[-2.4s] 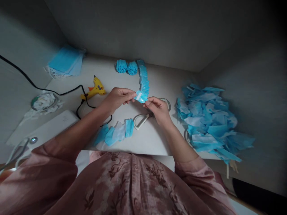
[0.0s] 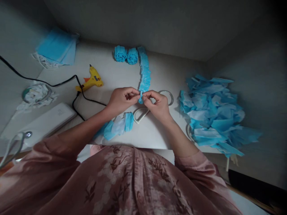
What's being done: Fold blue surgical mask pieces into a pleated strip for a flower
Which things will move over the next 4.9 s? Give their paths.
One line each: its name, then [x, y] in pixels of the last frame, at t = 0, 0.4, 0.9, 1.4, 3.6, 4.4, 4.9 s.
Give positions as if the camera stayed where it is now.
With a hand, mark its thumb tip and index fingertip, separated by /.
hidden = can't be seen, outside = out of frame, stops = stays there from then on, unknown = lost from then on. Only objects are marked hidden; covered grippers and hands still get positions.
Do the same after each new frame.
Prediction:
small blue mask piece: [141, 98] [140, 98] [140, 98] [140, 98] [160, 83] [146, 97] [143, 98]
right hand: [143, 97]/[141, 99] [143, 97]/[141, 99] [142, 98]/[141, 100] [143, 97]/[141, 100] [161, 82]/[163, 85] [147, 97]/[147, 96] [144, 100]/[145, 98]

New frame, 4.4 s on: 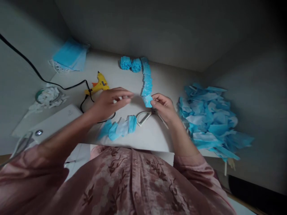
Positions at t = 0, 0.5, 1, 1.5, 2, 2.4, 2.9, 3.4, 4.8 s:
small blue mask piece: [148, 102] [146, 103] [146, 102] [146, 98] [146, 99] [145, 100] [147, 97] [161, 90] hidden
left hand: [132, 98]/[134, 96] [142, 99]/[144, 98] [144, 98]/[141, 103] [142, 97]/[140, 99] [142, 92]/[141, 99] [142, 100]/[141, 101] [141, 95]/[140, 99] [137, 95]/[140, 96] [145, 91]/[143, 93]
right hand: [150, 101]/[149, 101] [148, 104]/[147, 103] [148, 103]/[148, 103] [150, 98]/[150, 94] [150, 97]/[149, 99] [148, 99]/[147, 99] [154, 94]/[154, 97] [165, 90]/[165, 92] [156, 99]/[153, 95]

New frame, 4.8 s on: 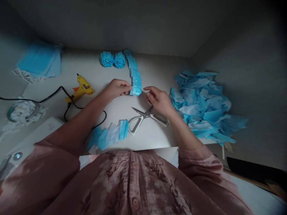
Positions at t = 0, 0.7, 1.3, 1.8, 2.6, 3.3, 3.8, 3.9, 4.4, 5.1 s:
left hand: [133, 89]/[131, 90] [133, 93]/[131, 94] [131, 93]/[131, 95] [131, 92]/[130, 94] [131, 92]/[130, 93] [132, 95]/[129, 94] [130, 94]/[129, 95] [131, 95]/[129, 95] [129, 91]/[129, 94] [128, 86]/[134, 82]
right hand: [146, 95]/[142, 91] [142, 96]/[141, 95] [143, 96]/[139, 95] [144, 95]/[136, 95] [148, 94]/[139, 94] [145, 94]/[137, 95] [145, 95]/[136, 98] [150, 93]/[140, 94] [174, 87]/[165, 83] [157, 119]/[154, 113]

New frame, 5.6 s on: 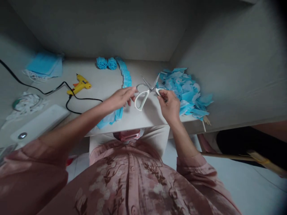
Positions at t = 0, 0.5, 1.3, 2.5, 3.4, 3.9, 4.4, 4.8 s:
white-handled scissors: [151, 90] [150, 102] [155, 101] [145, 73] [149, 79] stops
left hand: [136, 88]/[138, 95] [146, 123]/[142, 121] [113, 123]/[114, 113] [119, 82]/[122, 83] [113, 85]/[111, 91] stops
right hand: [159, 97]/[158, 93] [145, 114]/[148, 105] [154, 109]/[157, 102] [143, 78]/[141, 79] [138, 81]/[137, 76] [138, 81]/[136, 76] [139, 82]/[137, 76] [136, 82]/[136, 82]

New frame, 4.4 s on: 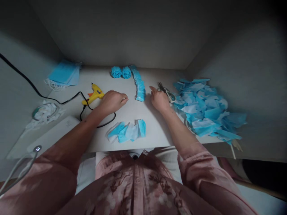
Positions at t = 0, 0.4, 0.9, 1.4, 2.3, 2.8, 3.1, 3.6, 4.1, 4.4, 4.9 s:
left hand: [126, 99]/[125, 100] [126, 99]/[125, 101] [130, 97]/[131, 100] [138, 89]/[139, 99] [138, 90]/[139, 96] [139, 96]/[138, 98] [139, 97]/[138, 99] [138, 93]/[139, 99] [138, 92]/[139, 97] [141, 98]/[139, 99] [140, 96]/[139, 98]
right hand: [153, 93]/[151, 87] [151, 94]/[149, 93] [147, 97]/[146, 97] [148, 94]/[146, 95] [143, 93]/[143, 87] [145, 89]/[143, 88] [142, 94]/[143, 88] [146, 91]/[147, 84] [146, 91]/[146, 84] [145, 90]/[144, 86] [142, 97]/[143, 86]

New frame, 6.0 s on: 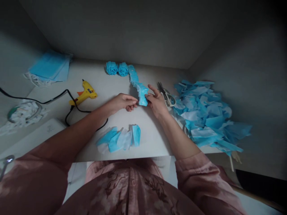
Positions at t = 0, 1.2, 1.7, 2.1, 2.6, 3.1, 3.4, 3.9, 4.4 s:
pleated blue mask strip: [139, 87] [143, 98] [145, 96] [137, 84] [143, 95] [140, 99] [141, 102] [142, 98] [140, 96]
left hand: [138, 102]/[138, 103] [138, 100]/[142, 94] [130, 85]/[138, 93] [134, 71]/[136, 69] [141, 83]/[142, 86] [141, 79]/[137, 83] [142, 84]/[139, 89] [141, 76]/[138, 84] [138, 77]/[134, 81]
right hand: [144, 95]/[147, 85] [155, 83]/[143, 90] [153, 87]/[148, 86] [150, 85]/[143, 88] [149, 68]/[147, 72] [151, 72]/[145, 74] [144, 79]/[144, 73] [145, 79]/[148, 70] [147, 77]/[147, 70]

